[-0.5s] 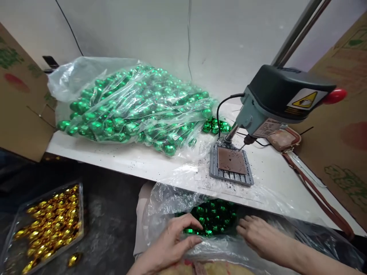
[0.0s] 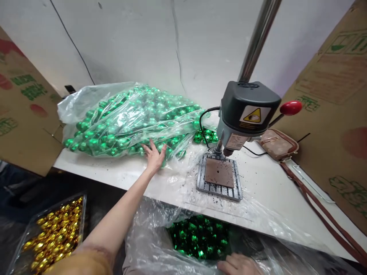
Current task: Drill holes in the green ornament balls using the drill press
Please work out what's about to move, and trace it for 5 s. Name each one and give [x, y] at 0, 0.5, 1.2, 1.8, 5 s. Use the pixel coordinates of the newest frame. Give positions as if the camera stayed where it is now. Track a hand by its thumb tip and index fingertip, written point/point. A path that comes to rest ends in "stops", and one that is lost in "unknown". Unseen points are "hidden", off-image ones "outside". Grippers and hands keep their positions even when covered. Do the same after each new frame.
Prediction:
shiny green ornament ball: hidden hidden [192, 149] [195, 149] [220, 167]
left hand: [161, 143]/[149, 139] [166, 142]/[167, 141] [184, 143]/[187, 141] [196, 159]/[199, 154] [225, 173]/[220, 161]
right hand: [224, 262]/[224, 267] [224, 235]/[222, 234] [235, 241]/[226, 238] [222, 218]/[213, 216] [298, 77]/[290, 105]

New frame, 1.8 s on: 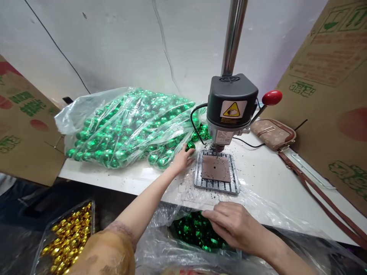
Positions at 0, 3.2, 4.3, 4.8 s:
drill press feed lever with red knob: [265, 105] [260, 111] [253, 132] [254, 135]
shiny green ornament ball: [190, 147] [216, 163] stops
left hand: [193, 157]/[195, 152] [220, 169]/[215, 157] stops
right hand: [213, 215]/[205, 214] [272, 66]/[267, 95] [265, 126]/[271, 155] [262, 137]/[263, 161]

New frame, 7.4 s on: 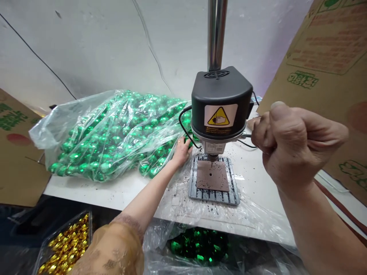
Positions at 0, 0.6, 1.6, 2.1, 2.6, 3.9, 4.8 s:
drill press feed lever with red knob: [251, 136] [255, 139] [257, 140] [254, 137] [252, 141] [249, 151] [251, 139]
shiny green ornament ball: [188, 142] [197, 163] [212, 170] [213, 171] [213, 171] [212, 171] hidden
left hand: [193, 146]/[193, 140] [195, 159]/[194, 154] [217, 177]/[210, 163] [218, 177]/[211, 164] [217, 177]/[210, 164] [218, 178]/[210, 165] [198, 233]/[204, 228]
right hand: [268, 106]/[268, 148] [275, 107]/[272, 149] [273, 107]/[273, 149] [268, 98]/[274, 141] [267, 130]/[274, 165] [247, 167]/[273, 192] [275, 99]/[266, 141]

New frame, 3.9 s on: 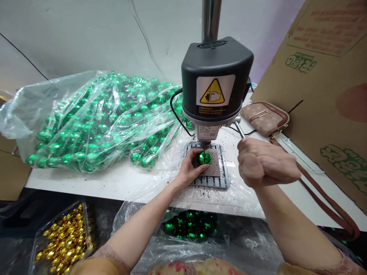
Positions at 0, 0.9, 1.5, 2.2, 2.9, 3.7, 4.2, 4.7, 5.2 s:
drill press feed lever with red knob: [243, 136] [247, 121] [247, 120] [248, 117] [253, 122] [254, 122] [252, 122] [246, 128] [246, 131]
shiny green ornament ball: hidden hidden [172, 134] [178, 134] [196, 151] [203, 157] stops
left hand: [210, 165]/[203, 152] [190, 216]/[195, 212] [169, 142]/[174, 138] [182, 138]/[180, 129] [197, 152]/[195, 143] [207, 161]/[202, 149] [211, 165]/[204, 151] stops
right hand: [240, 152]/[263, 175] [278, 70]/[263, 123] [276, 74]/[264, 127] [276, 78]/[267, 129] [281, 72]/[271, 129] [292, 67]/[270, 126] [277, 77]/[272, 130] [272, 122]/[263, 156] [258, 136]/[261, 164]

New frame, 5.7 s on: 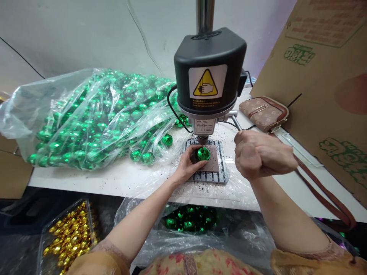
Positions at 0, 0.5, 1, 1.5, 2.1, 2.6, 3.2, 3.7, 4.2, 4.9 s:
drill press feed lever with red knob: [239, 128] [241, 113] [241, 113] [245, 112] [249, 114] [250, 113] [244, 120] [242, 125] [241, 127] [240, 114]
shiny green ornament ball: [203, 154] [197, 168] hidden hidden hidden hidden hidden hidden hidden hidden
shiny green ornament ball: [167, 141] [167, 141] [167, 141] [179, 143] [197, 151] [206, 154] [205, 154] [204, 154] [204, 154] [196, 218]
left hand: [208, 161]/[202, 148] [204, 174]/[197, 160] [172, 151]/[178, 148] [182, 145]/[177, 135] [199, 153]/[192, 144] [209, 160]/[202, 147] [208, 159]/[202, 147] [208, 160]/[202, 148] [208, 159]/[201, 148] [204, 226]/[202, 208]
right hand: [235, 145]/[257, 166] [264, 55]/[262, 108] [265, 59]/[259, 113] [267, 58]/[263, 112] [278, 51]/[261, 107] [271, 55]/[265, 114] [266, 101]/[258, 143] [255, 125]/[255, 156] [243, 138]/[261, 162] [266, 60]/[257, 113]

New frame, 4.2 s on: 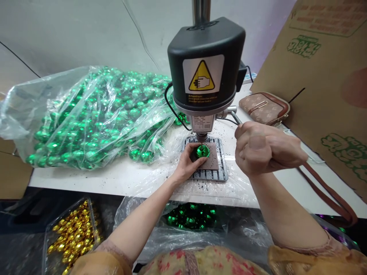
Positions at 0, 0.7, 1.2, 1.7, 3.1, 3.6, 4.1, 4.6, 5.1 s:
drill press feed lever with red knob: [240, 124] [239, 109] [237, 106] [240, 103] [246, 108] [241, 114] [239, 120] [238, 121] [240, 116]
shiny green ornament ball: [202, 152] [195, 217] hidden hidden hidden hidden hidden hidden hidden
left hand: [207, 157]/[200, 146] [204, 224]/[201, 207] [182, 124]/[184, 120] unknown
right hand: [242, 136]/[261, 159] [267, 49]/[257, 109] [265, 52]/[255, 111] [264, 56]/[264, 110] [277, 42]/[266, 111] [263, 97]/[256, 140] [254, 121]/[261, 152] [245, 140]/[262, 156] [252, 105]/[255, 142]

